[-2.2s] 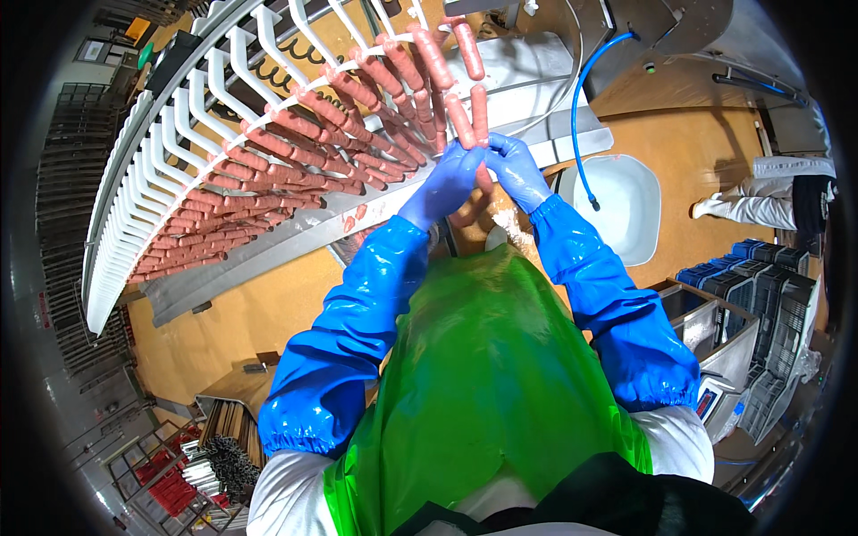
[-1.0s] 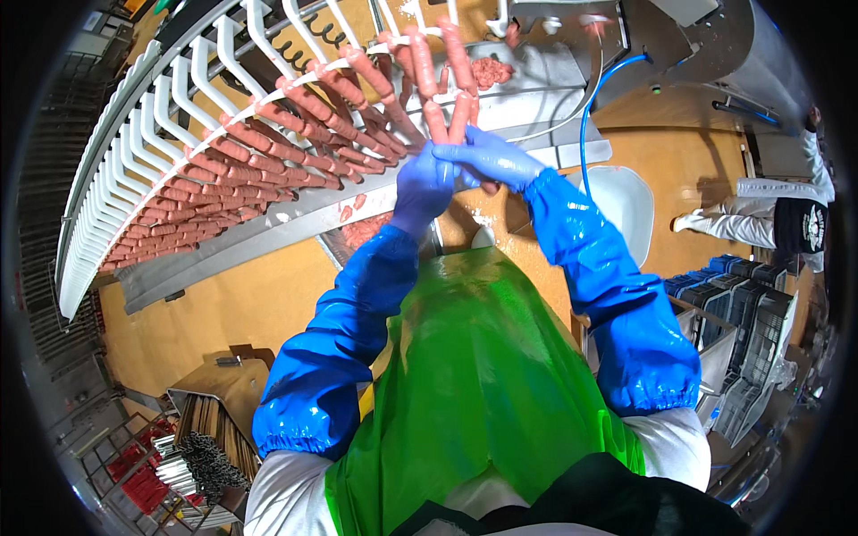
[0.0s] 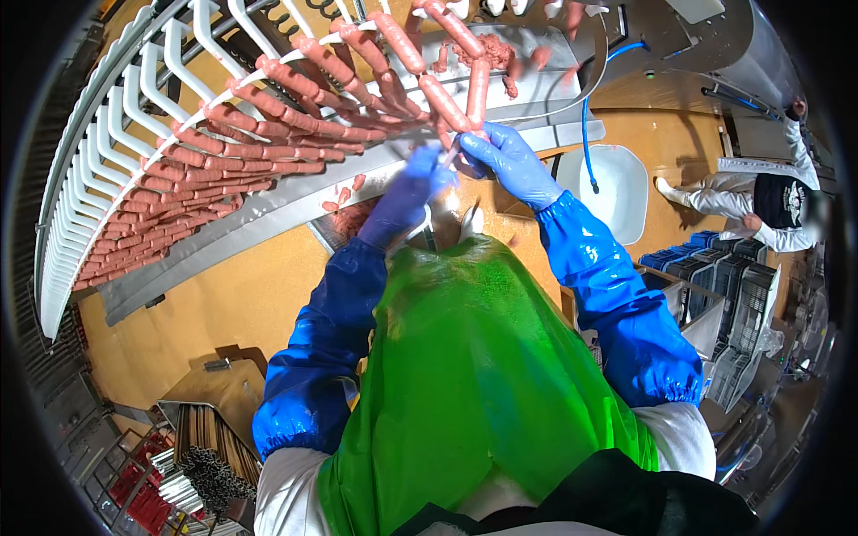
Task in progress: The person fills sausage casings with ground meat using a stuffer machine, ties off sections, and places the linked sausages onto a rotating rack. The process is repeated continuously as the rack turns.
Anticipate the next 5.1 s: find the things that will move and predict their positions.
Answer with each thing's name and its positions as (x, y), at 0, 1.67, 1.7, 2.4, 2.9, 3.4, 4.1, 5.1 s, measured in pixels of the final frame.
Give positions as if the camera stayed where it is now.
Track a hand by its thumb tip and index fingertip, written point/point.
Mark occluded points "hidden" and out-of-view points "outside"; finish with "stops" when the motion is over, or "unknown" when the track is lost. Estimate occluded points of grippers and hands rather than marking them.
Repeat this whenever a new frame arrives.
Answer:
string of linked sausages: (457, 99) (340, 100) stops
pile of pink ground meat: (493, 55) (493, 55) (493, 55) (475, 56) (465, 92) stops
short piece of sausage casing: hidden (467, 51) (467, 51) (450, 62) (485, 76) (501, 90) (521, 110) (554, 216)
left hand: (425, 174)/(428, 154) (439, 68)/(435, 71) (442, 65)/(434, 66) (438, 59)/(442, 62) (471, 73)/(471, 84) (484, 101)/(494, 86) (503, 110)/(508, 108) (447, 175)/(454, 165)
right hand: (465, 142)/(461, 154) (533, 66)/(542, 71) (526, 65)/(537, 69) (481, 41)/(475, 36) (487, 89)/(483, 91) (498, 90)/(491, 89) (530, 117)/(533, 120) (589, 201)/(578, 210)

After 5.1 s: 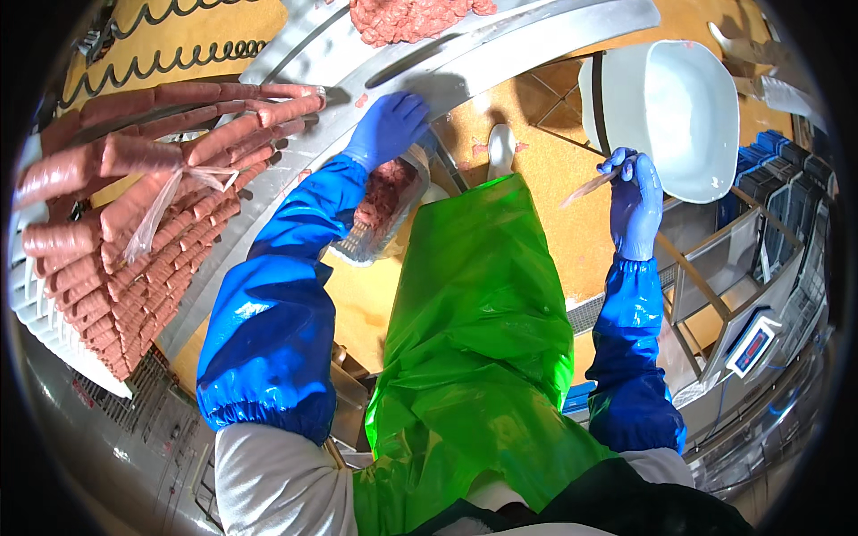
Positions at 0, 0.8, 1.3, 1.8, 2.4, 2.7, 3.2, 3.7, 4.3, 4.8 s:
pile of pink ground meat: (413, 16) (413, 16) (413, 16) (413, 16) (413, 16) (413, 16) (408, 14) (391, 53) (384, 21) (432, 90)
short piece of sausage casing: (589, 188) (706, 397) (715, 435) hidden hidden hidden hidden hidden hidden hidden
left hand: (418, 131)/(425, 112) (347, 47)/(330, 30) (402, 147)/(396, 140) (507, 195)/(487, 171) (436, 187)/(417, 161) (403, 61)/(369, 36) (405, 5)/outside (333, 73)/(332, 70) (326, 72)/(320, 56) (364, 160)/(372, 119)
right hand: (648, 158)/(629, 173) (699, 372)/(695, 359) (711, 440)/(709, 434) (689, 317)/(686, 310) (558, 103)/(550, 99) outside outside outside outside/(359, 4) (366, 106)/(369, 93)

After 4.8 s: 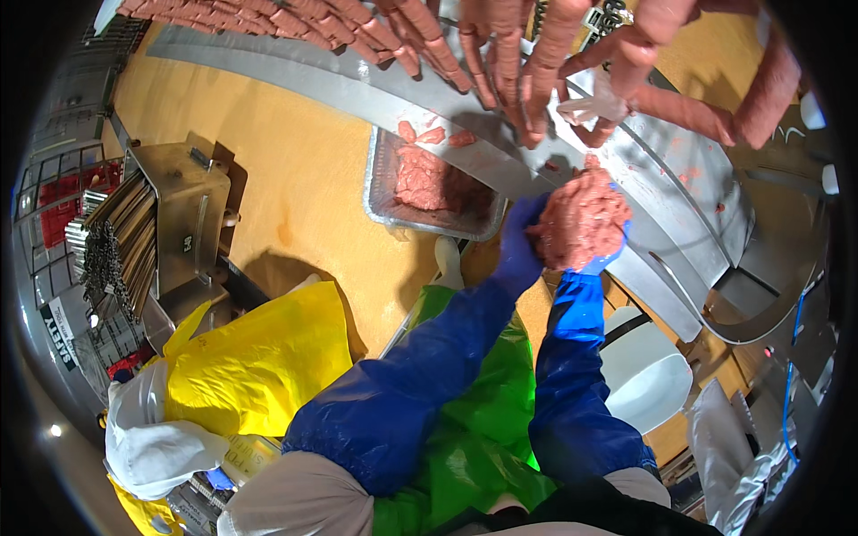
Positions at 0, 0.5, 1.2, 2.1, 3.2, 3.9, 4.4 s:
pile of pink ground meat: (581, 221) (434, 180) (434, 180) (434, 180) hidden hidden hidden
plastic-lined crate of meat scraps: (433, 185) (424, 180) (432, 185) (473, 251) stops
left hand: (520, 198)/(554, 191) (377, 173)/(376, 168) (385, 211)/(386, 175) (396, 178)/(404, 174) (671, 372)/(662, 386) (656, 409)/(656, 403) (595, 292)/(585, 290)
right hand: (576, 190)/(582, 185) (455, 181)/(475, 173) (419, 223)/(432, 203) (595, 387)/(594, 382) (661, 395)/(665, 382) (666, 407)/(671, 398) (620, 376)/(620, 376)

